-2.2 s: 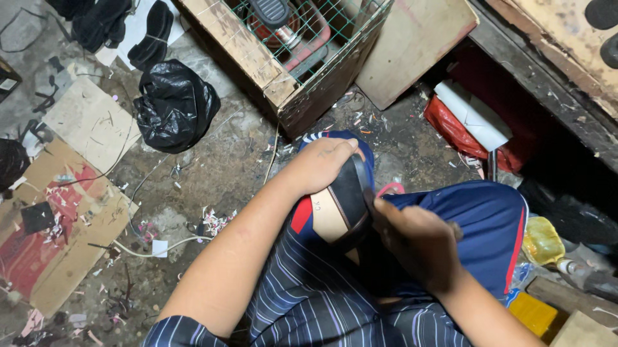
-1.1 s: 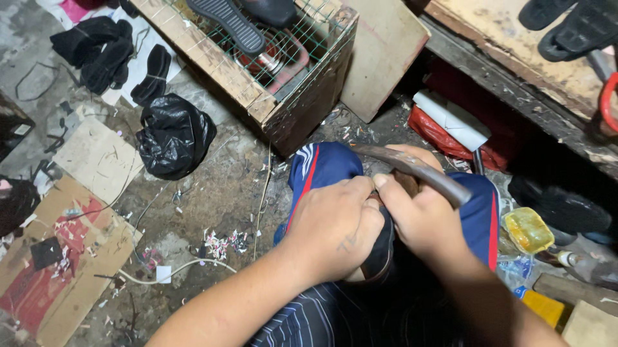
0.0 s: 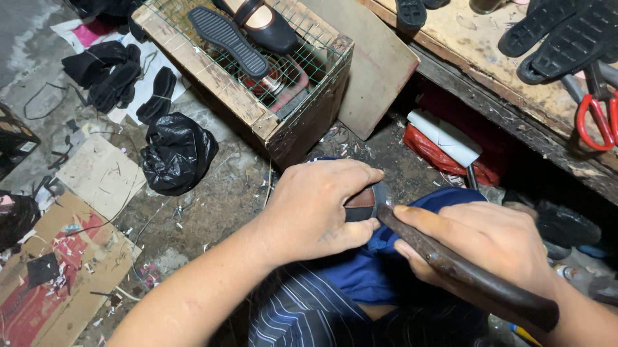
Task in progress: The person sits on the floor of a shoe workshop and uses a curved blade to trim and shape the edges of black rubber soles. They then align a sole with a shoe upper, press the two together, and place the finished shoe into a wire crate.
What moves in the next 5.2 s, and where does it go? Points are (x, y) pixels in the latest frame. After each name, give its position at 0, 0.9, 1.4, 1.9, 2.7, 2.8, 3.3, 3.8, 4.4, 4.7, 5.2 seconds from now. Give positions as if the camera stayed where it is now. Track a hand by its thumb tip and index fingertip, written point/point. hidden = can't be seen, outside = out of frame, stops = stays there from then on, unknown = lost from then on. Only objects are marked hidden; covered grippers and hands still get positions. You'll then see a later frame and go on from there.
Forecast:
cobbler's hammer with curved metal head: (444, 262) (433, 236) (405, 256) (448, 271) (444, 230) (448, 232) (434, 275) (426, 290) (401, 283) (400, 248) (390, 238)
black strap shoe with ribbed rubber sole: (365, 204) (343, 170) (350, 181) (351, 219) (335, 228) (334, 233) (319, 223) (314, 200) (320, 191) (315, 188) (321, 189)
left hand: (373, 229)/(378, 178) (354, 200)/(359, 143) (354, 204)/(359, 152) (359, 234)/(370, 189) (353, 250)/(353, 205) (350, 256)/(350, 211) (325, 237)/(313, 189) (296, 222)/(324, 192) (308, 199)/(320, 182) (307, 197)/(316, 178) (310, 200)/(304, 169)
right hand: (405, 252)/(403, 213) (384, 213)/(387, 182) (376, 227)/(367, 194) (394, 254)/(388, 218) (397, 253)/(386, 224) (400, 252)/(388, 224) (382, 272)/(374, 240) (386, 287)/(383, 254) (376, 268)/(371, 244) (363, 241)/(363, 225) (363, 240)/(362, 219)

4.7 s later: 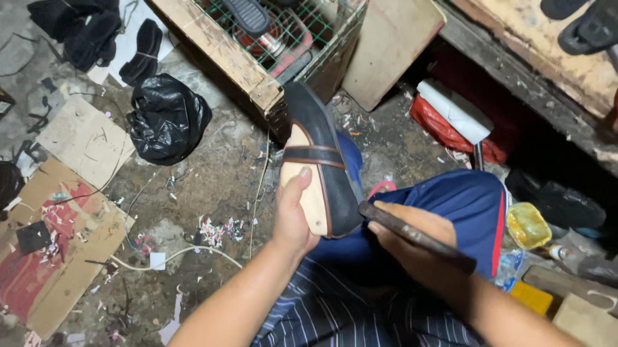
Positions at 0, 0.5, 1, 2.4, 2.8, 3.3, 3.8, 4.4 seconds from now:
cobbler's hammer with curved metal head: (412, 234) (399, 220) (422, 234) (372, 178) (415, 230) (400, 196) (384, 175) (400, 155)
black strap shoe with ribbed rubber sole: (319, 164) (326, 165) (346, 197) (335, 211) (342, 220) stops
left hand: (311, 174)/(321, 153) (314, 178)/(307, 143) (313, 193)/(335, 161) (328, 126)/(316, 130) (322, 133)/(335, 151) (322, 137)/(335, 153) (325, 136)/(339, 147) (311, 125)/(340, 154)
right hand: (371, 225)/(372, 208) (369, 222)/(369, 200) (378, 262)/(389, 229) (346, 176)/(359, 180) (382, 226)/(393, 227) (366, 197)/(379, 199) (356, 178)/(371, 181) (360, 174)/(365, 157)

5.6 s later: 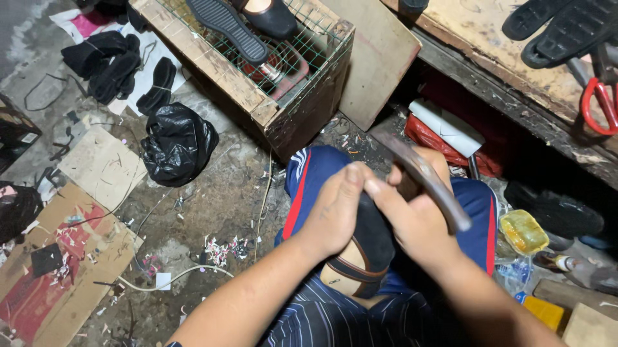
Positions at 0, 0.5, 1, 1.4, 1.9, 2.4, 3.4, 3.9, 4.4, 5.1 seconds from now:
cobbler's hammer with curved metal head: (423, 173) (397, 237) (376, 215) (406, 222) (443, 169) (467, 278) (408, 198) (416, 213) (411, 197) (376, 117)
black strap shoe with ribbed rubber sole: (365, 246) (334, 237) (337, 235) (343, 234) (395, 249) (370, 204) (356, 226) (338, 230) (338, 217) (343, 217)
left hand: (350, 165)/(375, 186) (316, 140)/(327, 168) (320, 142)/(332, 167) (326, 150)/(340, 179) (423, 285)/(387, 195) (384, 227)/(383, 183) (383, 237)/(355, 177) (325, 152)/(332, 159) (328, 150)/(337, 159) (327, 145)/(343, 157)
right hand: (375, 193)/(400, 167) (368, 232)/(377, 223) (351, 211)/(359, 211) (375, 240)/(388, 215) (400, 173)/(408, 160) (415, 262)/(433, 250) (377, 191)/(383, 188) (400, 231)/(400, 211) (372, 209)/(382, 207) (342, 148)/(351, 158)

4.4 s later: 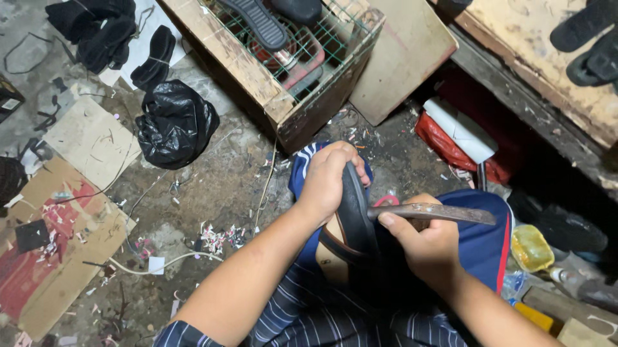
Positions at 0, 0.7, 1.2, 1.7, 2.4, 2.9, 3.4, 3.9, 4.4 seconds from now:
cobbler's hammer with curved metal head: (430, 211) (404, 124) (514, 211) (535, 241) (545, 244) (551, 222) (503, 205) (471, 172) (472, 177)
black strap shoe with ribbed rubber sole: (351, 227) (355, 226) (407, 233) (439, 251) (418, 199) (423, 198) (421, 197) (409, 191) (411, 196)
left hand: (346, 153)/(355, 165) (344, 148)/(360, 162) (424, 270)/(411, 213) (459, 275)/(457, 220) (395, 196)/(421, 164) (400, 196)/(421, 167) (382, 213)/(394, 167) (382, 212)/(377, 169) (378, 216)/(376, 177)
right hand: (387, 220)/(397, 218) (364, 155)/(371, 165) (456, 233)/(461, 224) (474, 248)/(490, 241) (539, 296)/(534, 262) (506, 260)/(510, 250) (501, 274)/(505, 255) (465, 259)/(472, 247) (459, 243)/(474, 236)

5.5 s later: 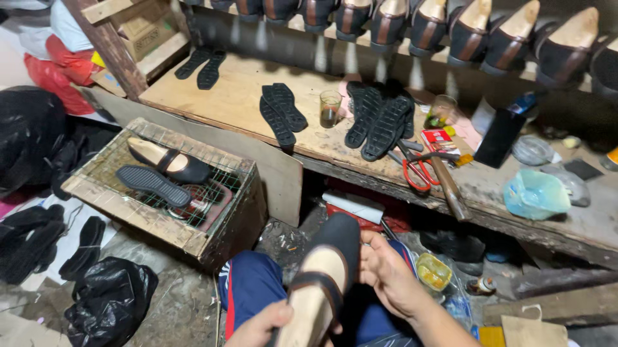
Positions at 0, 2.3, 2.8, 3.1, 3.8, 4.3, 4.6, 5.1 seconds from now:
black strap shoe on last with pink underside: hidden hidden hidden hidden (292, 218) (244, 252) (246, 253) (335, 231)
right hand: (369, 254)/(350, 236) (339, 254)/(344, 249) (337, 254)/(341, 248) (335, 252)/(339, 245) (315, 217)/(289, 222) (283, 261)/(266, 235) (291, 248)/(268, 261) (362, 233)/(344, 235)

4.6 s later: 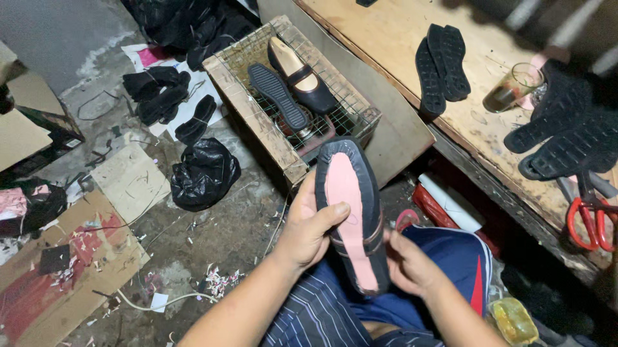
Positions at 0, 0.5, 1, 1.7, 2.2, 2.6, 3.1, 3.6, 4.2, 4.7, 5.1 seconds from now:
black strap shoe on last with pink underside: (351, 214) (435, 227) (428, 211) (301, 70) (298, 76) (298, 79) (300, 84) stops
black strap shoe on last with pink underside: (300, 75) (299, 74) (294, 78) (231, 230) (242, 224) (230, 199) (262, 162) (280, 134) (279, 135) (279, 134) (259, 154)
left hand: (346, 207)/(342, 165) (325, 97)/(301, 93) (285, 65)/(278, 67) (210, 233)/(232, 220) (215, 232)/(244, 219) (236, 208)/(227, 197) (272, 174)/(254, 153) (267, 134)/(273, 131) (292, 146)/(274, 132) (294, 144)/(276, 130) (279, 160)/(255, 149)
right hand: (396, 231)/(360, 224) (469, 247)/(441, 234) (448, 232)/(435, 216) (317, 95)/(320, 75) (314, 99)/(320, 80) (313, 101)/(321, 80) (311, 234)/(311, 228) (319, 224)/(319, 220) stops

